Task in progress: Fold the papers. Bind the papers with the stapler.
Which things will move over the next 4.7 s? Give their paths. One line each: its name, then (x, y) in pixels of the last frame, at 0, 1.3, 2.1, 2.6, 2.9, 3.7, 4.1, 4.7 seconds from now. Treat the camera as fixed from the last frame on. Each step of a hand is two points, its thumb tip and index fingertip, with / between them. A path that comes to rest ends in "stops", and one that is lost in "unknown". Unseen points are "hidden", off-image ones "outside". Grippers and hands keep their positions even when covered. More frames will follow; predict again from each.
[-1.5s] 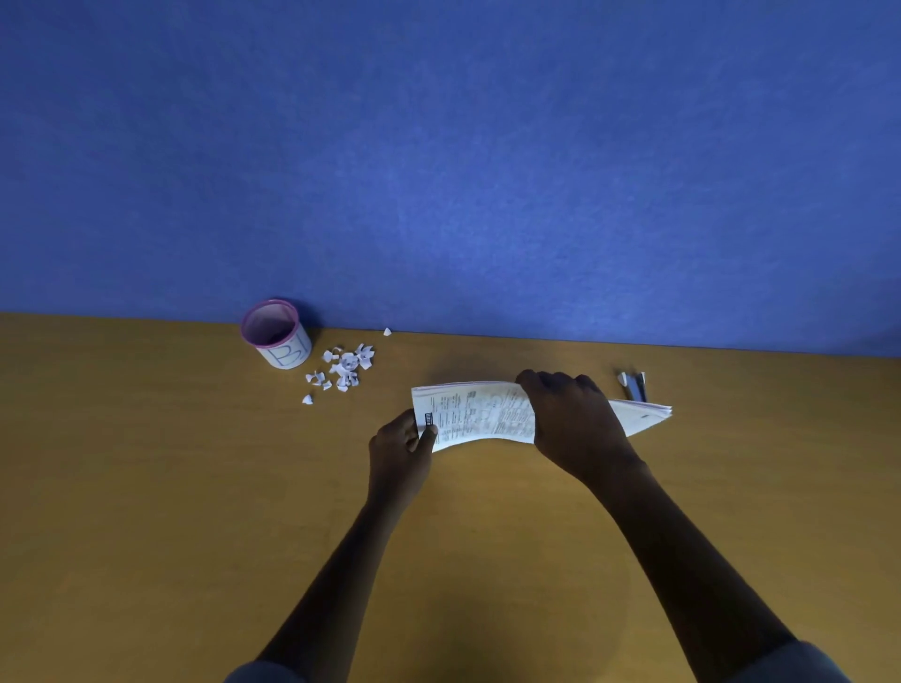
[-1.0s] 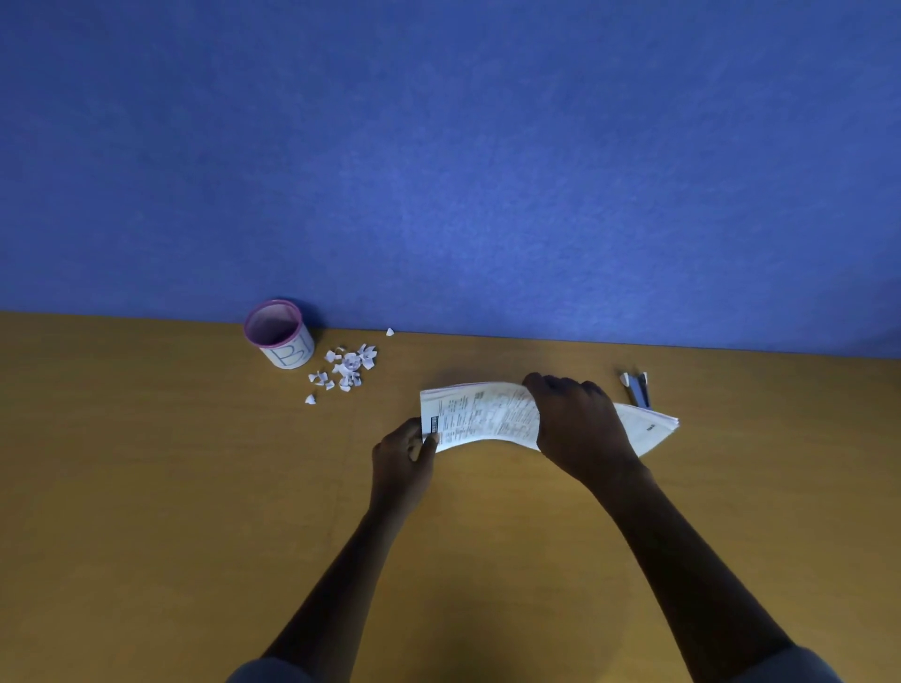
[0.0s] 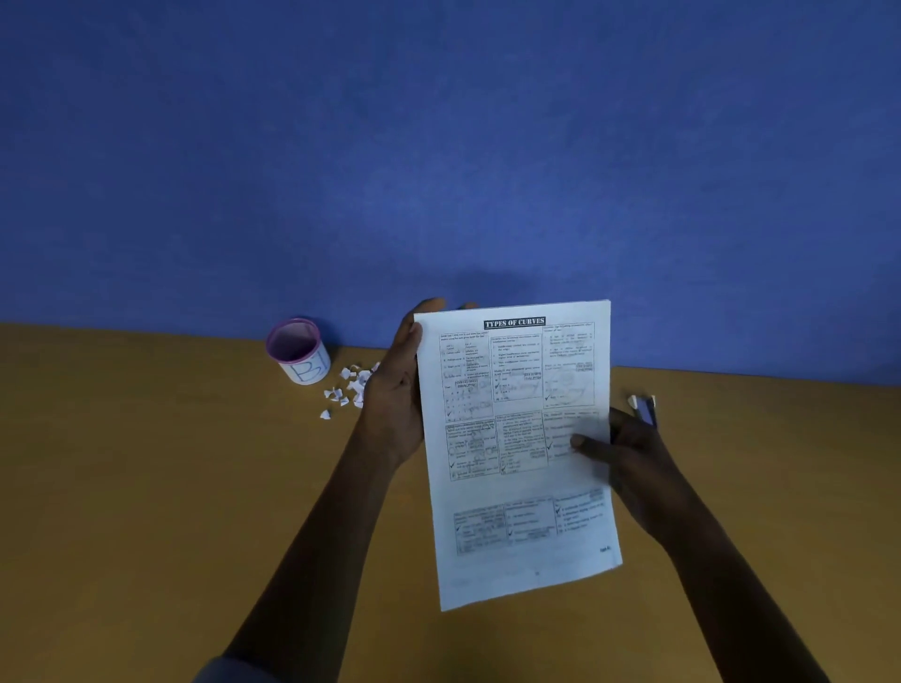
stack of printed papers: (520, 448) (526, 445) (523, 430) (517, 426) (515, 425) (512, 432) (516, 429) (524, 450)
small blue-grey stapler: (645, 411) (645, 411) (645, 412) (645, 413) (644, 412) (608, 423) (719, 378) (604, 301)
left hand: (420, 330)/(444, 312) (459, 372)/(473, 361) (458, 368)/(472, 356) (453, 370)/(467, 353) (449, 370)/(463, 354) (442, 372)/(456, 358) (445, 362)/(459, 350) (469, 363)/(491, 352)
right hand: (575, 441)/(563, 412) (595, 444)/(588, 424) (618, 397)/(616, 396) (629, 421)/(638, 400) (638, 414)/(641, 404) (605, 412)/(604, 398) (740, 358)/(704, 340) (569, 295)/(564, 305)

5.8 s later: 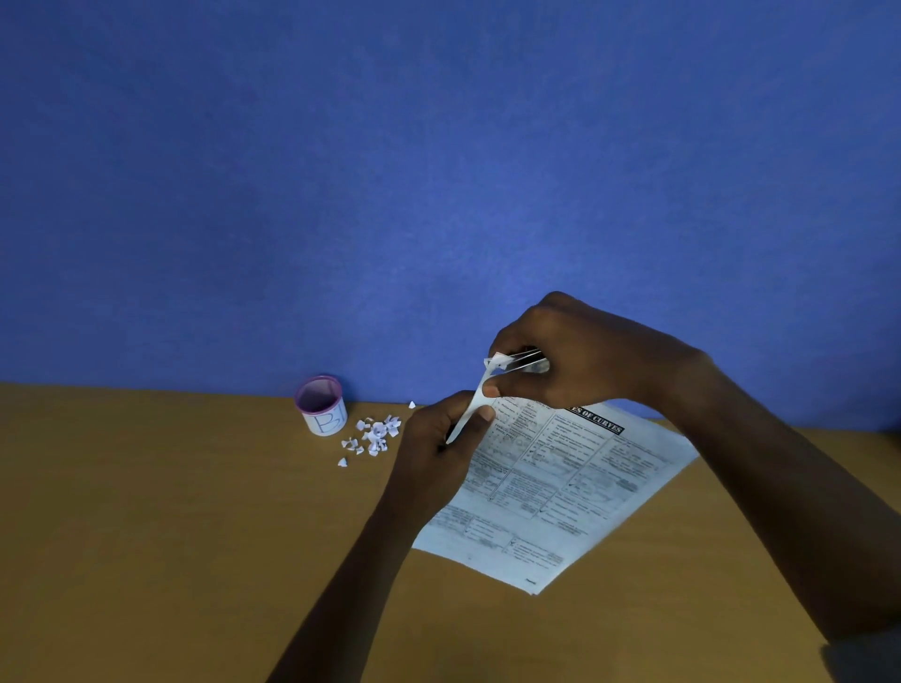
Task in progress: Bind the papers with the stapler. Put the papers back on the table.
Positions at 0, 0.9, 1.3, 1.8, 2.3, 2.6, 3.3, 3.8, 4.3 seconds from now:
stack of printed papers: (542, 484) (538, 496) (535, 499) (521, 480) (505, 456) (502, 439) (498, 421) (501, 410) (508, 409)
small blue-grey stapler: (521, 363) (515, 372) (513, 372) (552, 362) (627, 376) (615, 436) (604, 474) (608, 467) (614, 487)
left hand: (486, 404)/(500, 400) (482, 414)/(494, 400) (478, 412)/(492, 401) (462, 406)/(479, 391) (448, 395)/(462, 385) (441, 386)/(453, 378) (439, 381)/(450, 368) (444, 373)/(457, 358) (445, 370)/(458, 358)
right hand: (478, 376)/(486, 374) (482, 394)/(496, 393) (480, 396)/(495, 396) (537, 351)/(526, 354) (627, 349)/(609, 363) (604, 423)/(602, 423) (596, 469)/(599, 489) (603, 466)/(606, 482) (583, 391)/(578, 396)

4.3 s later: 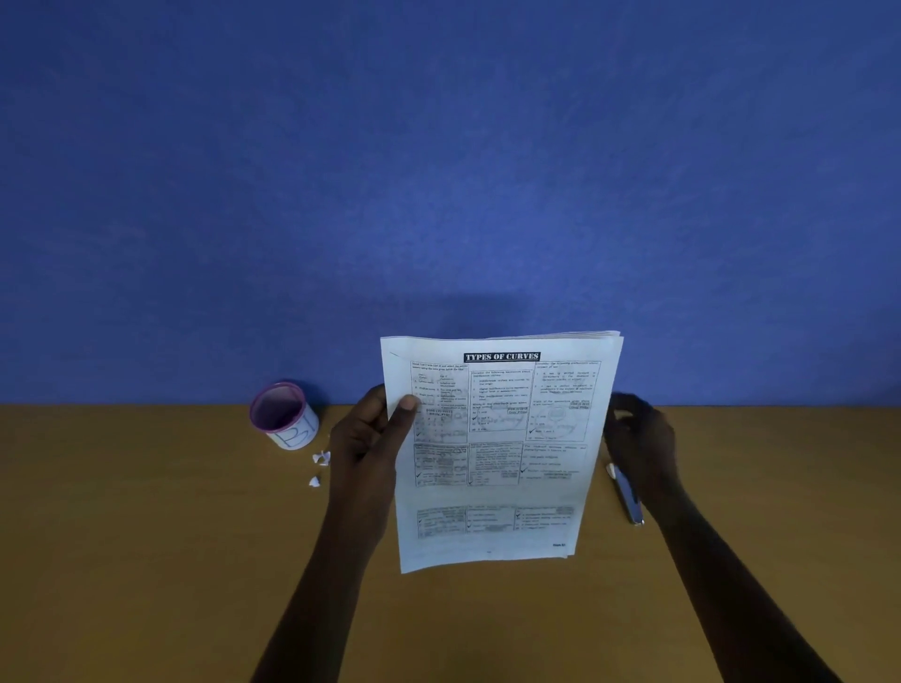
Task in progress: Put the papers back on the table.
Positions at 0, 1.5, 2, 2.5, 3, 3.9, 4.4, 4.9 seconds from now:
stack of printed papers: (496, 452) (507, 494) (518, 502) (496, 501) (511, 469) (489, 528) (499, 510) (497, 507)
left hand: (410, 401)/(426, 385) (380, 381)/(378, 368) (406, 413)/(420, 396) (399, 420)/(414, 412) (479, 478)/(488, 447) (368, 408)/(338, 358) (382, 428)/(389, 408) (380, 434)/(385, 417)
right hand: (595, 399)/(589, 403) (594, 437)/(583, 417) (605, 442)/(592, 424) (601, 427)/(644, 396) (513, 492)/(514, 426) (641, 429)/(596, 409) (676, 379)/(647, 386) (684, 383)/(638, 397)

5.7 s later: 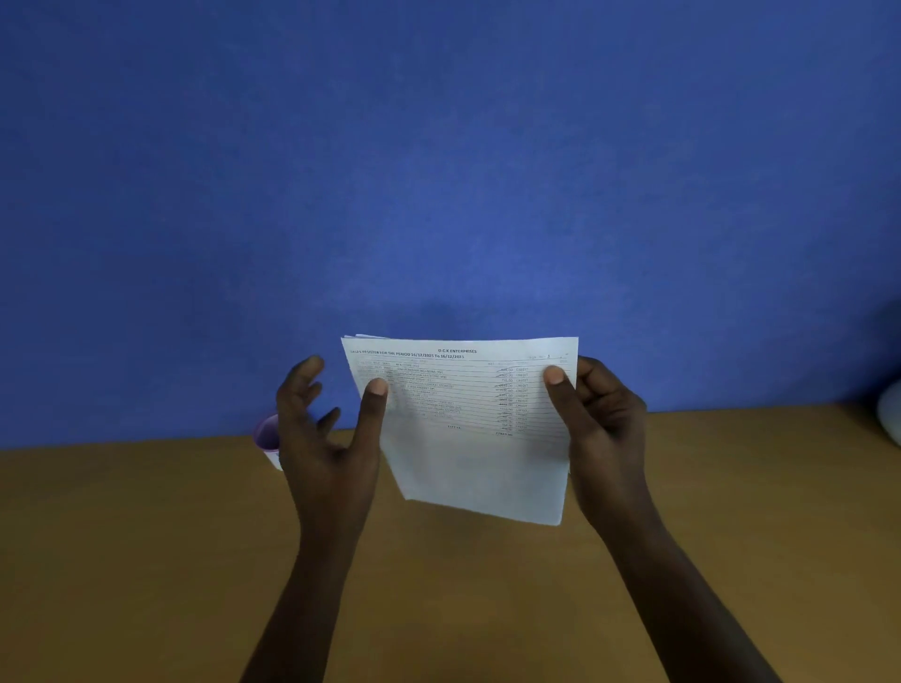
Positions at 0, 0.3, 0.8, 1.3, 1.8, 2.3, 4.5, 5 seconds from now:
stack of printed papers: (472, 427) (473, 417) (495, 395) (489, 392) (500, 460) (507, 421) hidden (506, 496)
left hand: (378, 379)/(327, 364) (532, 444)/(500, 399) (526, 414)/(501, 368) (457, 377)/(469, 376) (429, 364)/(452, 370) (433, 427)/(435, 417) unknown
right hand: (556, 372)/(540, 370) (539, 385)/(521, 376) (512, 412)/(489, 420) (493, 417)/(487, 370) (559, 398)/(538, 384) (576, 411)/(562, 399) unknown

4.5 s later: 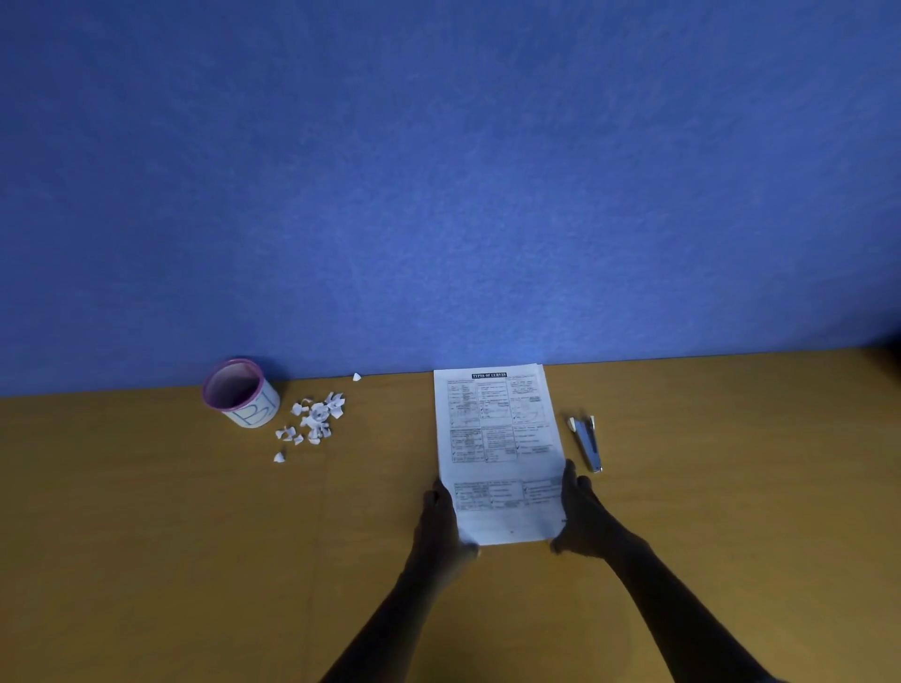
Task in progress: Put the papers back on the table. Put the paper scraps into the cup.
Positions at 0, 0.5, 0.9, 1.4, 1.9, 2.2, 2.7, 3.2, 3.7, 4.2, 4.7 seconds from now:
white paper scraps: (314, 418) (314, 418) (314, 418) (314, 418) (314, 418) (314, 418) (314, 418) (314, 418) (287, 433) (318, 417) (309, 430)

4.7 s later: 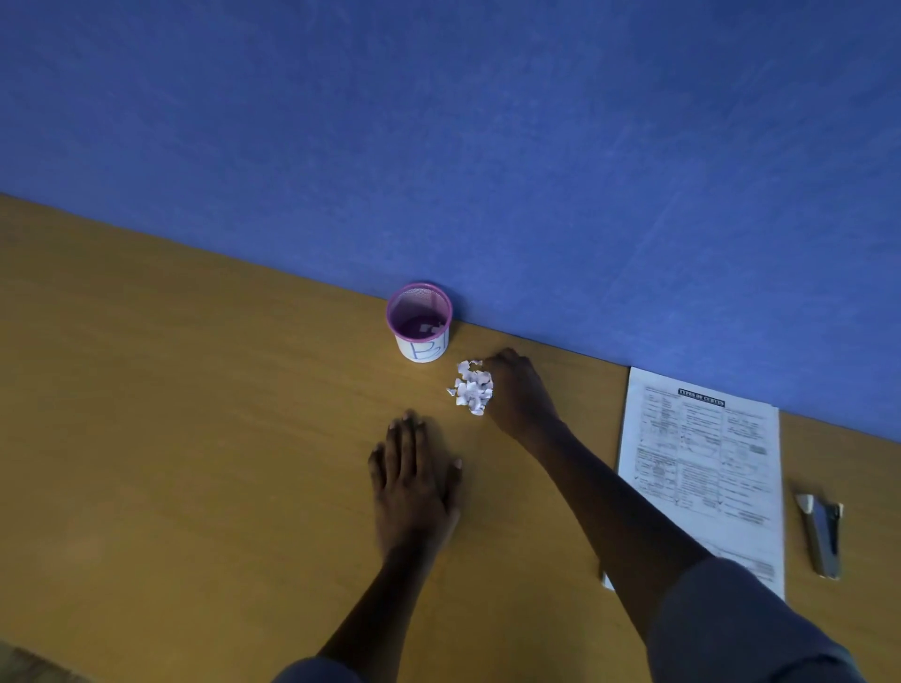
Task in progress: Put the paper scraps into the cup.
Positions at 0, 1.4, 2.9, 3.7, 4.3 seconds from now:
white paper scraps: (473, 387) (467, 401) (474, 410) (480, 418) (485, 424)
right hand: (490, 391)/(484, 363) (465, 413)/(458, 388) (435, 299)/(439, 304) (467, 423)/(462, 420) (507, 427)/(500, 388)

